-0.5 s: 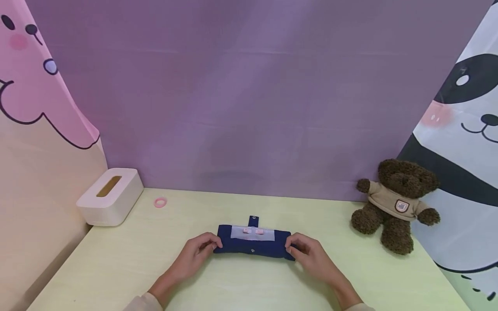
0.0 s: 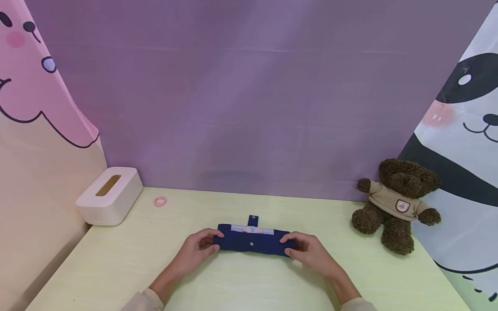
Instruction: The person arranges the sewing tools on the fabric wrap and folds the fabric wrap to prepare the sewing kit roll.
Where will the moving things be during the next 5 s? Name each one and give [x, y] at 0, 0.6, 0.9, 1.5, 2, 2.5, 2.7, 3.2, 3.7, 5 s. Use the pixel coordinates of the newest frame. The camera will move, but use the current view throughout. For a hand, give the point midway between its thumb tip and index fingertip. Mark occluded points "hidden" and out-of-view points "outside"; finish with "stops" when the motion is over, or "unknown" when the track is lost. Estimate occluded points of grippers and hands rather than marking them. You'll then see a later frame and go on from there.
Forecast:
left hand: [232, 239] [233, 233] [233, 235] [239, 235] [243, 233] [243, 233] [244, 233] [244, 237] stops
right hand: [291, 242] [289, 233] [289, 234] [285, 235] [284, 234] [282, 234] [281, 232] [279, 236] [277, 226] [263, 215]

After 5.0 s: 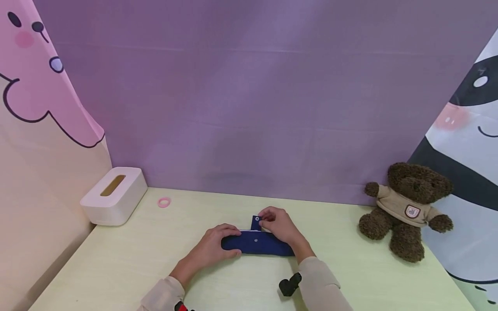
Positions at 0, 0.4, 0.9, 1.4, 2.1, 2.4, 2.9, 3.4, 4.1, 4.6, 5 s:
right hand: [268, 218] [267, 220] [265, 225] [266, 231] [266, 236] [265, 236] [265, 234] [265, 237] stops

